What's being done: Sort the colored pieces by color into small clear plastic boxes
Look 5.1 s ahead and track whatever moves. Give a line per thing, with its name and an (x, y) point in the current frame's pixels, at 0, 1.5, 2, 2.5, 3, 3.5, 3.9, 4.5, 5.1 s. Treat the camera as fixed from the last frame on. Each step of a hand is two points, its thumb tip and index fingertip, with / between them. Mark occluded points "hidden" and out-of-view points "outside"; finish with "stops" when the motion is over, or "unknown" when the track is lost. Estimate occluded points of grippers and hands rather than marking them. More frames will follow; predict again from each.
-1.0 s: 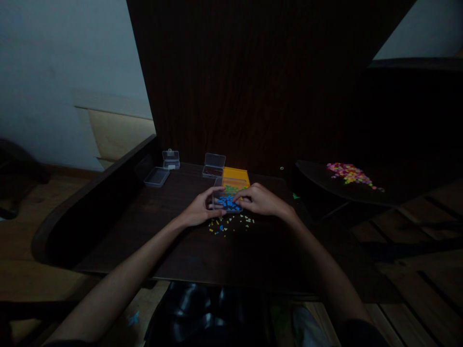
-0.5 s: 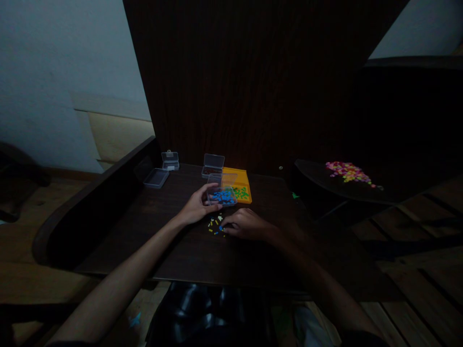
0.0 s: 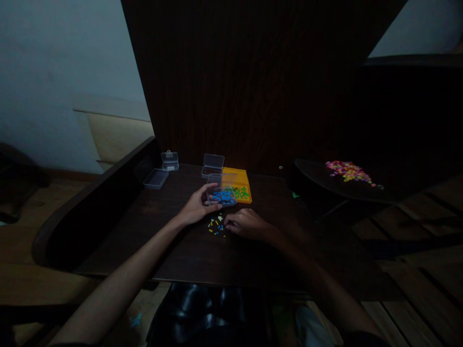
left hand: (222, 207)/(218, 186) (225, 214)/(224, 190) (225, 213)/(223, 189) (223, 209)/(220, 187) (224, 208)/(220, 187) (223, 209)/(220, 187) (223, 209)/(221, 187) (224, 213)/(224, 189) (225, 217)/(227, 191)
right hand: (228, 228)/(226, 228) (230, 206)/(229, 207) (237, 205)/(230, 206) (224, 228)/(220, 228) (220, 227)/(221, 224) (223, 228)/(221, 226) (222, 228)/(221, 227) (228, 212)/(225, 210) (219, 209)/(215, 207)

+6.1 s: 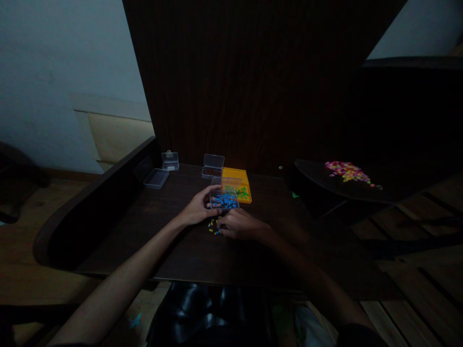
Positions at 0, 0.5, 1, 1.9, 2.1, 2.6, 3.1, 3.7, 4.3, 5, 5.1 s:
right hand: (222, 233)/(219, 230) (223, 234)/(220, 231) (222, 231)/(220, 230) (223, 219)/(220, 220) (226, 207)/(222, 205) (220, 205)/(218, 204) (222, 205)/(216, 203) (225, 221)/(220, 222) (221, 235)/(219, 235) (225, 209)/(223, 207) (224, 208)/(221, 208)

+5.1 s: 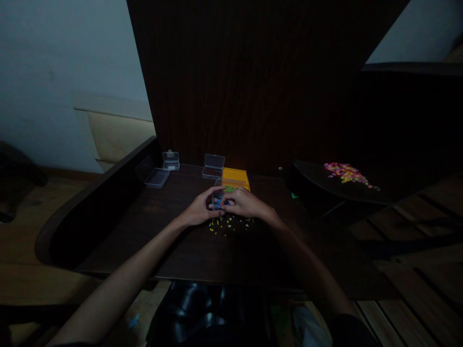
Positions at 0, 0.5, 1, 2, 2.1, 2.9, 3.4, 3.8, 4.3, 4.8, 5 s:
clear plastic box with blue pieces: (222, 200) (222, 202) (219, 192) (215, 189) (215, 189) (221, 201) (225, 202) (227, 204) (225, 205) (228, 204) (226, 201)
left hand: (225, 215)/(226, 190) (225, 216)/(226, 190) (221, 206)/(216, 183) (218, 200)/(212, 179) (219, 201)/(212, 180) (224, 215)/(226, 190) (224, 216)/(226, 191) (223, 218)/(226, 192) (223, 218)/(226, 193) (223, 218)/(226, 193) (222, 213)/(223, 190)
right hand: (224, 208)/(221, 208) (224, 207)/(222, 208) (223, 214)/(217, 214) (216, 219)/(216, 220) (217, 218)/(217, 219) (225, 208)/(220, 209) (229, 206)/(225, 207) (234, 216)/(229, 207) (226, 221)/(220, 215) (233, 216)/(229, 210) (243, 205)/(245, 200)

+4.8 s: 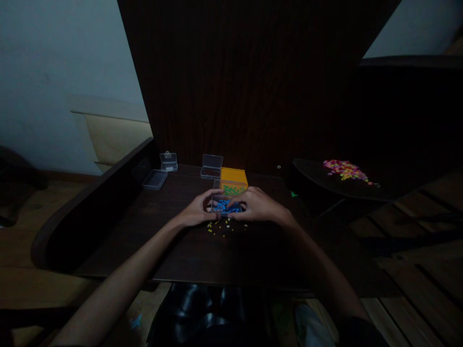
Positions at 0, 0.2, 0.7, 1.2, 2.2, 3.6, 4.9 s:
clear plastic box with blue pieces: (226, 204) (226, 201) (231, 199) (233, 200) (213, 185) stops
left hand: (222, 218)/(224, 193) (220, 214)/(222, 190) (220, 213)/(210, 191) (221, 210)/(218, 203) (201, 190)/(196, 190) (169, 173)/(168, 170) (175, 172)/(175, 171)
right hand: (231, 216)/(227, 210) (242, 205)/(243, 200) (235, 216)/(240, 184) (234, 213)/(241, 189) (248, 196)/(248, 190) (248, 216)/(242, 215) (243, 217)/(240, 218)

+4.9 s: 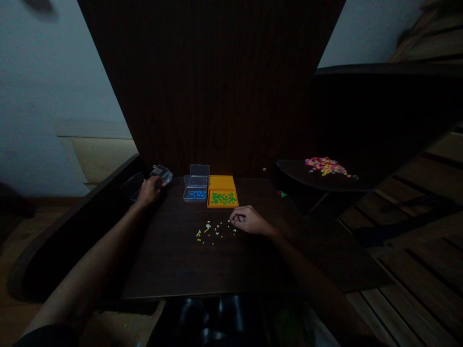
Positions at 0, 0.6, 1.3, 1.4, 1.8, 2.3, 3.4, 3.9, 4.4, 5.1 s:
small clear plastic box with white label: (162, 175) (196, 180) (222, 200) (222, 199) (220, 200) (212, 198) (214, 205) (212, 203) stops
left hand: (164, 185)/(164, 184) (191, 191)/(196, 189) (215, 212)/(221, 211) (217, 212)/(220, 207) (217, 214)/(215, 191) (215, 212)/(207, 184) (218, 220)/(213, 190) (217, 217)/(211, 188) stops
right hand: (233, 222)/(230, 223) (229, 210)/(229, 198) (227, 215)/(234, 195) (227, 214)/(235, 195) (227, 215)/(233, 197) (237, 235)/(236, 234) (222, 210)/(218, 209) (224, 216)/(224, 216) (225, 238)/(223, 239) (222, 207)/(222, 206)

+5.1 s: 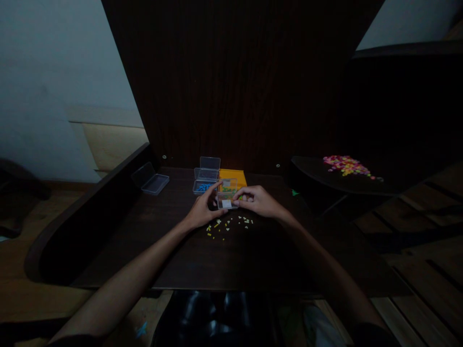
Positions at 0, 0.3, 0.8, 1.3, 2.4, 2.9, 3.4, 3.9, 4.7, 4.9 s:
right hand: (234, 203)/(233, 202) (234, 201)/(232, 202) (234, 202)/(231, 202) (235, 203)/(230, 201) (228, 224)/(226, 226) (229, 216)/(227, 216) (228, 202)/(222, 202) (227, 202)/(220, 203) (223, 229)/(216, 229) (220, 227)/(217, 226)

